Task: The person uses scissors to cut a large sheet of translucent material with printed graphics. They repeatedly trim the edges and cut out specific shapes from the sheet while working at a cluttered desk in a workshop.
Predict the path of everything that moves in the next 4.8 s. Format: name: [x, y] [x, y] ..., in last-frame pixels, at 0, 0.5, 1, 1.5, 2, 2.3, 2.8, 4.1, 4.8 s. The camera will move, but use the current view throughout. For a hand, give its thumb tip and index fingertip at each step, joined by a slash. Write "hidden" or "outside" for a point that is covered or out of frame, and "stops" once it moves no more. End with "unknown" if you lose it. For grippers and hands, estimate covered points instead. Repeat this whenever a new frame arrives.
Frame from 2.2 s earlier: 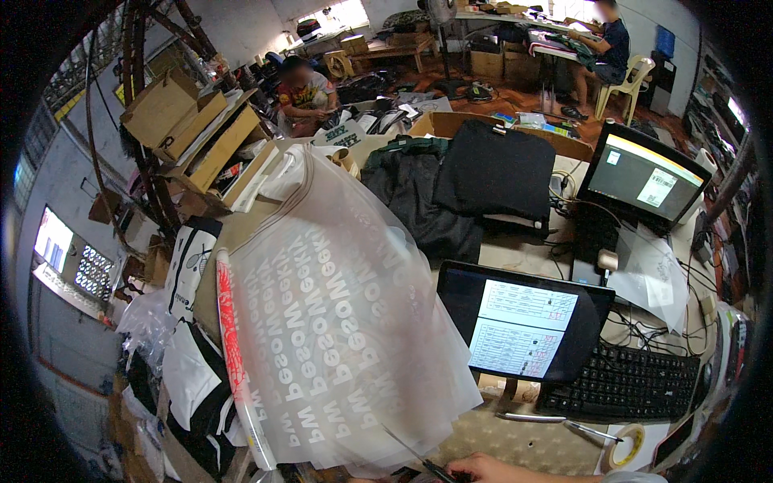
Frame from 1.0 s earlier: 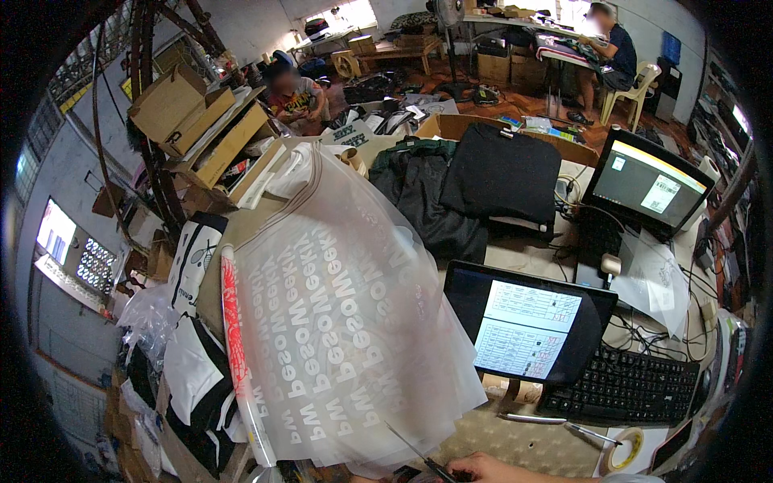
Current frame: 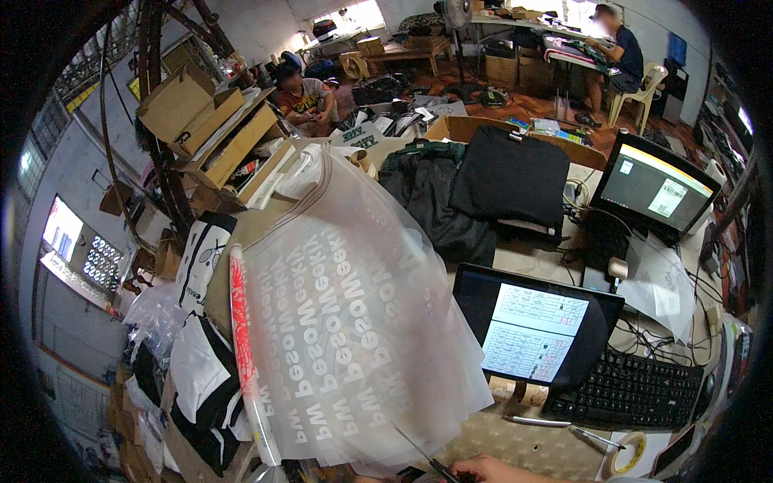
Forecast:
black-handled scissors: [435, 462] [436, 462] [439, 463] [438, 455] outside [422, 473] [484, 428] outside [393, 464]
translucent printed film sheet with rolled end: [344, 328] [344, 327] [345, 325] [332, 334] [315, 364] [311, 364] [329, 378] [315, 376] [318, 379]
left hand: [362, 423]/[354, 412] [360, 423]/[353, 412] [356, 427]/[348, 415] [294, 464]/[287, 444] [281, 439]/[292, 428] [325, 422]/[331, 400] [297, 432]/[294, 411] [314, 425]/[298, 407] [324, 428]/[305, 411]
right hand: outside/[456, 482] outside/[457, 481] outside/[453, 481] [448, 476]/[445, 476] outside outside [469, 457]/[474, 446] outside [396, 480]/outside

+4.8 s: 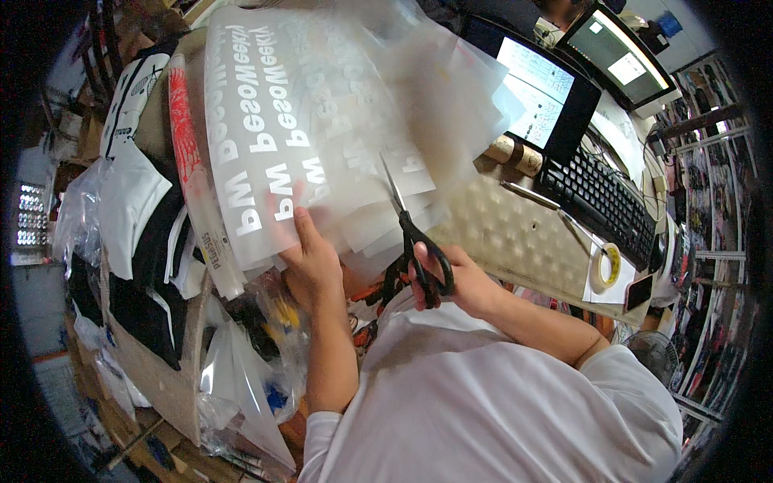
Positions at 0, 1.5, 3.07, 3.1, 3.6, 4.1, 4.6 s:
black-handled scissors: [407, 227] [367, 157] [323, 38] [323, 36] [314, 28] [272, 9] [359, 67]
translucent printed film sheet with rolled end: [296, 139] [292, 126] [258, 116] [259, 116] [254, 111] [243, 129] [276, 116]
left hand: [302, 211]/[275, 192] [347, 207]/[329, 184] [337, 225]/[324, 202] [338, 226]/[325, 203] [335, 225]/[322, 204] [334, 257]/[322, 232] [379, 217]/[369, 184]
right hand: [421, 245]/[417, 278] [364, 167]/[375, 201] [315, 41]/[332, 60] [316, 40]/[332, 58] [304, 27]/[314, 50] [267, 7]/[279, 24] [349, 100]/[364, 103]

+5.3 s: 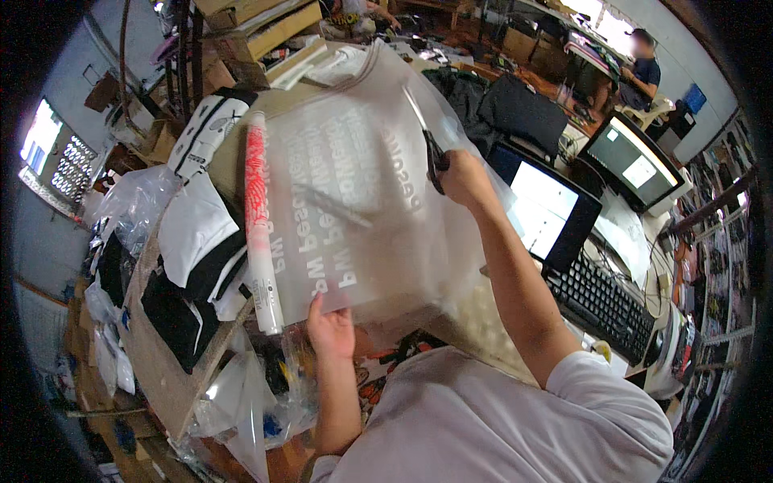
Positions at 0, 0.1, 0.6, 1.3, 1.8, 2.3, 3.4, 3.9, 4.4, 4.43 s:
black-handled scissors: [430, 142] [439, 151] [500, 272] [470, 293] [468, 281] [433, 208] [389, 111] [344, 70] [389, 143] [399, 151]
translucent printed film sheet with rolled end: [350, 208] [348, 210] [356, 224] [373, 220] [360, 228] [347, 211] [331, 195] [296, 209] [283, 207] [282, 210]
left hand: [317, 297]/[316, 283] [328, 298]/[328, 282] [428, 283]/[423, 267] [405, 267]/[404, 256] [436, 272]/[434, 273] [428, 283]/[427, 277] [422, 286]/[412, 263] [338, 334]/[339, 306] [294, 326]/[304, 334] [292, 326]/[302, 335]
right hand: [433, 173]/[444, 169] [438, 171]/[454, 173] [530, 300]/[494, 316] [475, 312]/[470, 338] [471, 296]/[478, 322] [428, 209]/[442, 240] [379, 108]/[396, 123] [337, 75]/[350, 91] [403, 169]/[414, 159] [410, 175]/[420, 165]

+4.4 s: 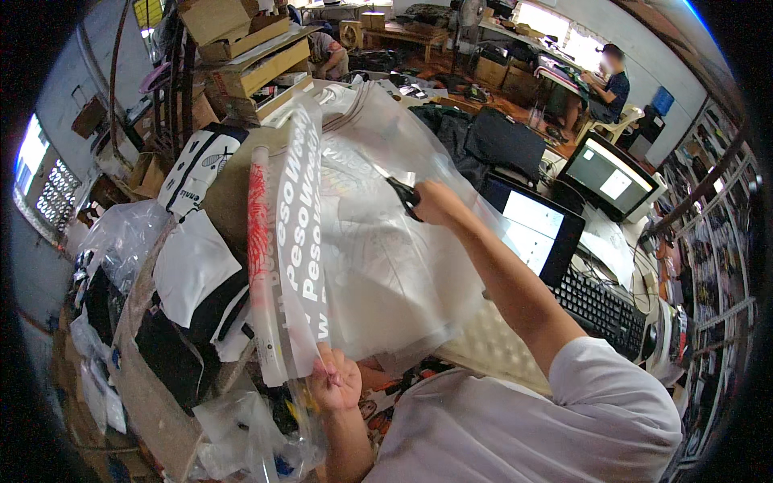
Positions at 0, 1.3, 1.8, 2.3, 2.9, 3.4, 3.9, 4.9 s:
black-handled scissors: [396, 187] [450, 217] [410, 150] [367, 137] [391, 120] [426, 224] [495, 335] [435, 369]
translucent printed film sheet with rolled end: [295, 248] [339, 268] [341, 257] [284, 237] [317, 245] [339, 260] [358, 262] [352, 274]
left hand: [312, 361]/[322, 369] [407, 333]/[383, 299] [413, 331]/[407, 310] [330, 383]/[322, 349] [383, 340]/[384, 332] [408, 329]/[420, 330] [417, 307]/[411, 301] [372, 337]/[375, 341]
right hand: [409, 210]/[417, 200] [441, 240]/[447, 241] [401, 175]/[415, 169] [386, 151]/[390, 139] [383, 130]/[390, 135] [421, 248]/[427, 245] [506, 349]/[495, 359] [450, 377]/[448, 404]

